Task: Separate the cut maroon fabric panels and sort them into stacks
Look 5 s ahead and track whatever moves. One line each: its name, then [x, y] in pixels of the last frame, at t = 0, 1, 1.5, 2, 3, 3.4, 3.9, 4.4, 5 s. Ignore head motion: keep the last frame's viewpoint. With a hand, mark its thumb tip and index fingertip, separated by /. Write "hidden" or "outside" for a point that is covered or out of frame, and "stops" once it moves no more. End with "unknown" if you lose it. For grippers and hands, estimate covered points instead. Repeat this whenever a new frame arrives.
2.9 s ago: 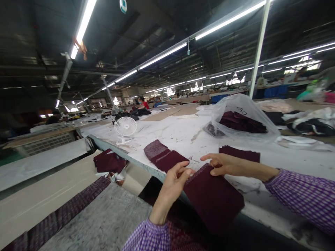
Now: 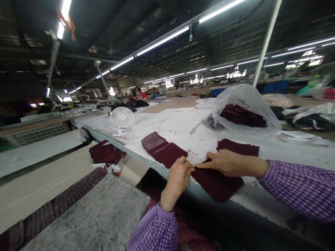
maroon fabric panel: [217, 181] [218, 182] [223, 160] [237, 152] [239, 147] stops
maroon fabric panel: [171, 154] [171, 154] [171, 154] [171, 151] [136, 150] [194, 164] [210, 176] [214, 177] [214, 178]
left hand: [193, 167]/[196, 171] [185, 167]/[190, 162] [176, 162]/[176, 160] [174, 160]/[177, 163] [139, 153]/[138, 156] [199, 180]/[202, 180] [202, 157]/[203, 154] [202, 158]/[206, 160] [203, 160]/[208, 161]
right hand: [218, 162]/[197, 166] [210, 164]/[191, 170] [222, 148]/[226, 151] [224, 141]/[221, 139] [170, 154]/[167, 154] [197, 157]/[195, 145] [212, 163]/[202, 149] [213, 153]/[209, 156] [214, 158]/[213, 159]

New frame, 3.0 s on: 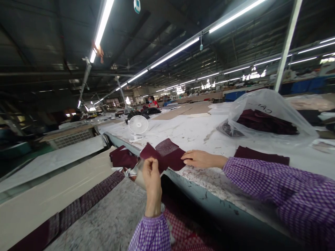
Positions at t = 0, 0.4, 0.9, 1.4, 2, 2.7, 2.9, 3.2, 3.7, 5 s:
maroon fabric panel: [153, 156] [211, 174] [229, 188] [234, 190] [234, 190] [230, 188] [230, 189] [230, 190] [229, 189] [259, 164]
left hand: [155, 160]/[154, 162] [217, 191]/[220, 192] [219, 167]/[220, 163] [219, 167]/[224, 170] [220, 169]/[227, 171] [206, 170]/[209, 174] [207, 170]/[210, 174] [203, 171]/[207, 172] [200, 172]/[204, 175] [185, 163]/[187, 163]
right hand: [184, 161]/[181, 161] [213, 166]/[210, 154] [231, 174]/[218, 158] [232, 163]/[227, 165] [233, 168]/[231, 170] unknown

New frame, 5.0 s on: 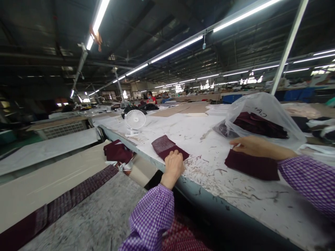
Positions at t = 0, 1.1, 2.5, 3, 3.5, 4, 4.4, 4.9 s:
maroon fabric panel: [251, 164] [256, 158] stops
maroon fabric panel: [175, 152] [150, 152] [226, 193] [227, 192] [227, 193] [223, 192] stops
left hand: [181, 160]/[182, 160] [146, 156]/[145, 157] [213, 168]/[217, 167] [215, 168]/[221, 171] [215, 169]/[220, 170] [202, 172]/[205, 173] [200, 172]/[203, 175] [192, 173]/[195, 174]
right hand: [230, 149]/[227, 147] [174, 153]/[173, 153] [226, 171]/[215, 160] [226, 165]/[223, 169] [226, 164]/[220, 166] unknown

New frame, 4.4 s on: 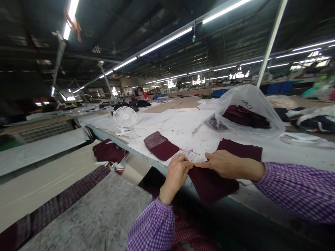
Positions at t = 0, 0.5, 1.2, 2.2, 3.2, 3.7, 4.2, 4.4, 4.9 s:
maroon fabric panel: [212, 183] [212, 183] [220, 179] [242, 148] stops
maroon fabric panel: [165, 150] [165, 150] [165, 150] [163, 146] [199, 165] [217, 185] [217, 177] [211, 173] [208, 179]
left hand: [192, 165]/[195, 167] [184, 166]/[187, 167] [171, 158]/[171, 154] [159, 150]/[160, 151] [197, 180]/[200, 183] [204, 163]/[205, 160] [203, 160]/[212, 162] [202, 157]/[209, 157] [199, 159]/[205, 157]
right hand: [215, 164]/[197, 165] [211, 163]/[193, 166] [210, 159]/[213, 160] unknown

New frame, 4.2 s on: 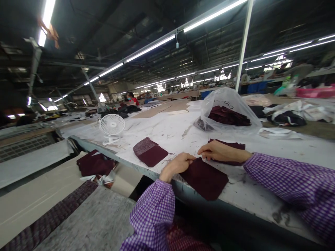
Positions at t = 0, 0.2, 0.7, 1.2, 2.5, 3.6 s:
maroon fabric panel: [206, 178] [200, 175] [199, 182] stops
left hand: [192, 162]/[201, 164] [191, 160]/[198, 159] [189, 161]/[195, 159] [189, 161]/[195, 159] [178, 166]/[182, 168] [168, 166]/[172, 167]

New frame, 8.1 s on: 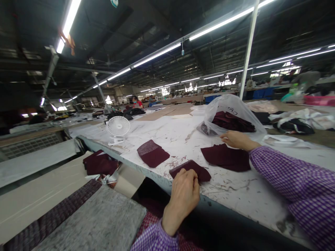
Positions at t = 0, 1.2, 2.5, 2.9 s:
maroon fabric panel: [191, 172] [213, 195] [214, 194] [211, 194]
left hand: [194, 180]/[199, 182] [199, 172]/[202, 169] [201, 171]/[205, 171] [191, 175]/[193, 178]

